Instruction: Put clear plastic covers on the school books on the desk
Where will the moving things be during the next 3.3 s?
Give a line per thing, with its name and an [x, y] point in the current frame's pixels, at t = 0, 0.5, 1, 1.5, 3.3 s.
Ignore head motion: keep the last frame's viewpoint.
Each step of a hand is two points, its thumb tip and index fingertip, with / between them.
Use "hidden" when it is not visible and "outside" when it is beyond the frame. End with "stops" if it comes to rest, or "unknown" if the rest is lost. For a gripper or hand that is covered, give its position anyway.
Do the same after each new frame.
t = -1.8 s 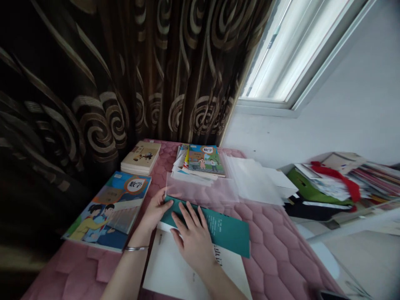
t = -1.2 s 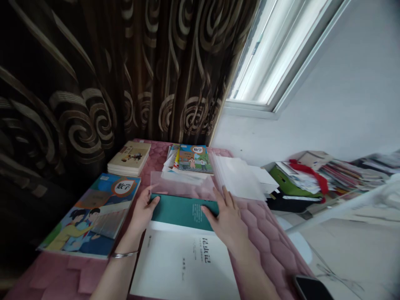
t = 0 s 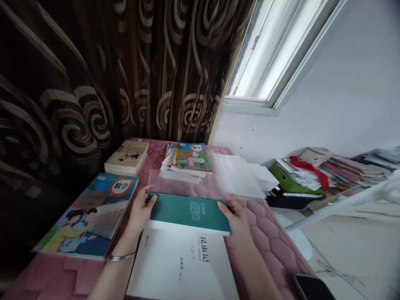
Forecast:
right hand: [218, 202]/[219, 195] [217, 203]/[216, 196] [217, 201]/[218, 198] [218, 202]/[220, 206] [218, 202]/[220, 210]

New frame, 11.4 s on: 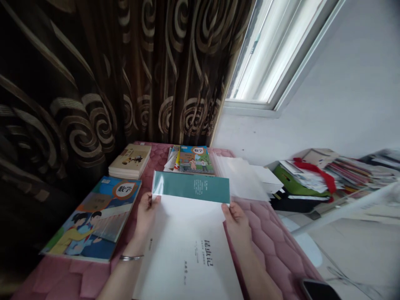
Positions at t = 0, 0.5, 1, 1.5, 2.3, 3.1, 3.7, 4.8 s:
green paperback book: [189, 235] [189, 234] [187, 241] [190, 241] [187, 244] [183, 246] [183, 241] [183, 240]
clear plastic book cover: [191, 186] [192, 185] [185, 191] [184, 190] [186, 193] [185, 195] [185, 194] [182, 195]
left hand: [161, 197]/[156, 199] [160, 197]/[157, 197] [160, 197]/[157, 196] [170, 214]/[170, 201] outside/[201, 286] [184, 218]/[179, 204] [188, 211]/[182, 194] [164, 206]/[160, 196]
right hand: [222, 204]/[221, 205] [223, 203]/[223, 211] [216, 197]/[215, 198] [215, 201]/[213, 198] [213, 208]/[210, 203] [212, 212]/[208, 206] [191, 207]/[190, 199] [196, 199]/[207, 190]

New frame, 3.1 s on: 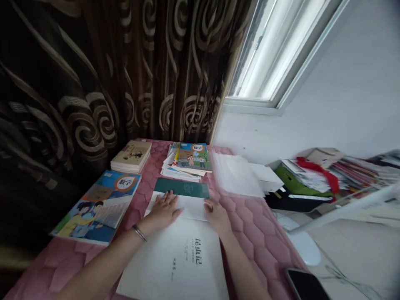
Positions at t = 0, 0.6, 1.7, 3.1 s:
left hand: [180, 209]/[176, 197] [184, 204]/[180, 188] [161, 199]/[158, 189] [158, 201]/[158, 194]
right hand: [207, 205]/[204, 200] [186, 200]/[187, 193] [193, 193]/[203, 186] [172, 193]/[174, 187]

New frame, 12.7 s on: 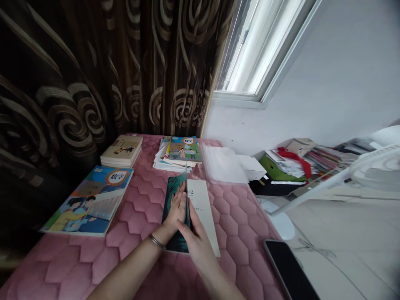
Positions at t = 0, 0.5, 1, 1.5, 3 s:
clear plastic book cover: [179, 204] [189, 210] [188, 212] [185, 212] [183, 213]
left hand: [184, 193]/[186, 183] [208, 210]/[207, 194] [181, 207]/[181, 195] [164, 198]/[166, 189] [212, 264]/[217, 247]
right hand: [179, 219]/[186, 198] [208, 218]/[209, 199] [213, 220]/[209, 209] [205, 215]/[204, 204] [172, 204]/[169, 189]

